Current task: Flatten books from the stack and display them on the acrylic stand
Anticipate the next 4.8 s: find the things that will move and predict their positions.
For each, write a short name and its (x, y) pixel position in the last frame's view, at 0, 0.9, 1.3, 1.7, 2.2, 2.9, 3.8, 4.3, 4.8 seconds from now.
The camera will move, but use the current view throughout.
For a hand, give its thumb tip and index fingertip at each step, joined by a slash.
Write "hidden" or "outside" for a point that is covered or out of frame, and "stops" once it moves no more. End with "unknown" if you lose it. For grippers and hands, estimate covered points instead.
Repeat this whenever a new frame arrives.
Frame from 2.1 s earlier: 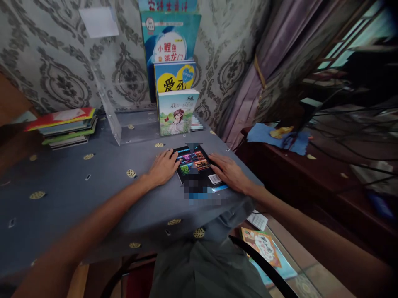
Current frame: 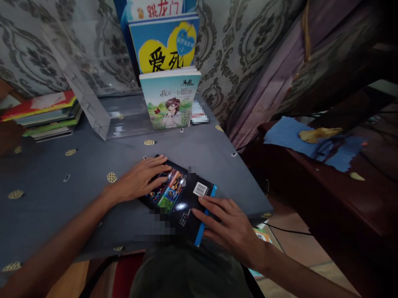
blue Earth-cover book with black back: (178, 197) (181, 172) (176, 175) (185, 156) (174, 170) stops
left hand: (164, 178)/(172, 169) (157, 142)/(156, 150) (165, 138)/(155, 147) (146, 116)/(155, 132) (149, 148)/(152, 150) (155, 152)/(159, 151) (155, 154)/(160, 149) (179, 166)/(187, 160) (189, 191)/(200, 187)
right hand: (201, 225)/(189, 210) (205, 177)/(204, 174) (200, 185)/(201, 189) (215, 171)/(205, 164) (214, 180)/(200, 179) (191, 144)/(176, 144) (188, 144)/(178, 141) (187, 145)/(178, 141) (184, 147)/(177, 142)

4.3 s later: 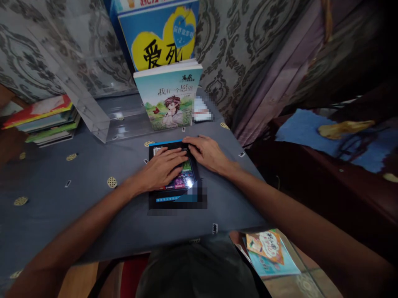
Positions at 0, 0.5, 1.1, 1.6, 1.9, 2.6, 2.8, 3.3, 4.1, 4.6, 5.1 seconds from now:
blue Earth-cover book with black back: (174, 173) (175, 173) (176, 173) (174, 182) (174, 198) (167, 205) (179, 164) (182, 167) (183, 170) stops
left hand: (181, 169)/(189, 162) (192, 198)/(204, 193) (191, 219)/(206, 206) (189, 250)/(202, 216) (176, 257)/(191, 217) (155, 216)/(155, 170) (174, 142)/(159, 112) (157, 143)/(160, 142) (157, 162)/(161, 155) (158, 159)/(161, 155) (184, 147)/(189, 141)
right hand: (190, 146)/(180, 142) (186, 148)/(179, 142) (187, 148)/(179, 142) (188, 160)/(182, 153) (194, 190)/(190, 173) (204, 209)/(191, 202) (210, 191)/(203, 197) (202, 177)/(201, 185) (163, 154)/(155, 145) (189, 130)/(182, 131) (189, 127)/(185, 129)

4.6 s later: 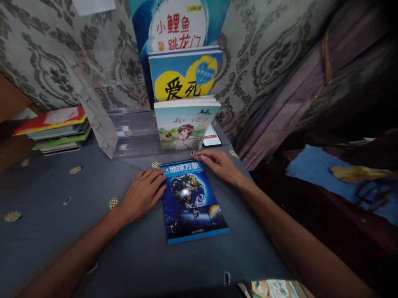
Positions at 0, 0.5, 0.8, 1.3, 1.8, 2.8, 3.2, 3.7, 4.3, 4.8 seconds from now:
blue Earth-cover book with black back: (192, 199) (190, 199) (188, 199) (190, 199) (191, 196) (188, 200) (190, 199) (174, 204) (166, 207) (170, 208)
left hand: (165, 185)/(168, 179) (193, 173)/(198, 167) (194, 178)/(202, 173) (210, 218)/(220, 212) (211, 231)/(222, 224) (169, 198)/(177, 189) (166, 188)/(166, 174) (180, 179)/(178, 172) (197, 191)/(192, 185) (195, 185)/(189, 186)
right hand: (199, 156)/(191, 156) (199, 154)/(195, 154) (199, 154)/(195, 154) (198, 153)/(195, 154) (198, 158)/(191, 154) (191, 202)/(185, 186) (190, 185)/(188, 171) (204, 169)/(196, 162) (205, 166)/(197, 163) (208, 166)/(200, 162)

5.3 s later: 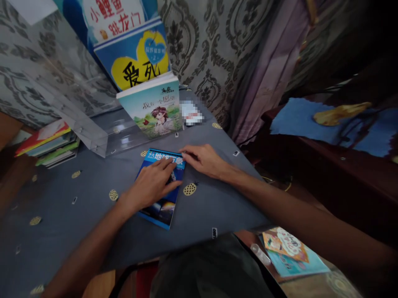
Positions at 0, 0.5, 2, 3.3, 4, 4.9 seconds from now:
blue Earth-cover book with black back: (159, 185) (157, 184) (157, 186) (161, 137) (150, 104) (155, 110)
left hand: (180, 183)/(177, 169) (161, 218)/(167, 194) (135, 173)/(132, 162) (136, 152)/(138, 155) (127, 122)/(126, 111) (131, 125)/(134, 123)
right hand: (182, 156)/(178, 156) (173, 163)/(164, 155) (176, 216)/(160, 174) (179, 140)/(177, 141) (169, 107)/(169, 105) (176, 109)/(174, 102)

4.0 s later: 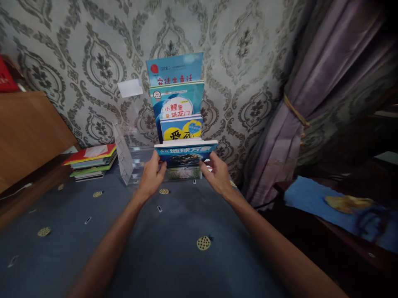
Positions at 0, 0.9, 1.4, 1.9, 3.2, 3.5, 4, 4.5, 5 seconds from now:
left hand: (165, 163)/(166, 155) (164, 164)/(167, 163) (162, 164)/(161, 142) (168, 170)/(164, 150) (171, 173)/(166, 155) (171, 168)/(163, 152) (172, 163)/(165, 146) (154, 160)/(154, 145) (148, 161)/(155, 158)
right hand: (198, 161)/(198, 159) (201, 162)/(200, 156) (201, 164)/(199, 154) (198, 166)/(198, 152) (197, 160)/(196, 147) (194, 155)/(197, 144) (193, 148)/(194, 141) (199, 150)/(200, 146) (195, 175)/(201, 166)

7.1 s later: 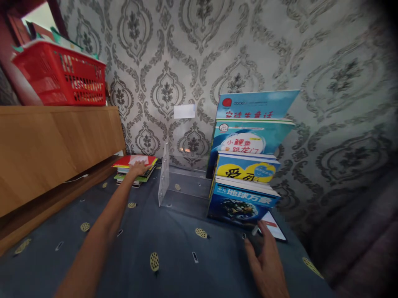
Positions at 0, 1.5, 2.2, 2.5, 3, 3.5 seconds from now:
red booklet with pale panel: (136, 161) (121, 223) (126, 230) (155, 254) (236, 292) (235, 291)
left hand: (151, 165)/(145, 162) (122, 261)/(133, 243) (118, 220)/(119, 208) (145, 242)/(146, 224) (187, 269)/(196, 238) (197, 279)/(206, 252)
right hand: (245, 237)/(256, 220) (243, 238)/(245, 220) (245, 241)/(238, 224) (232, 247)/(220, 235) (206, 270)/(197, 244) (208, 269)/(213, 241)

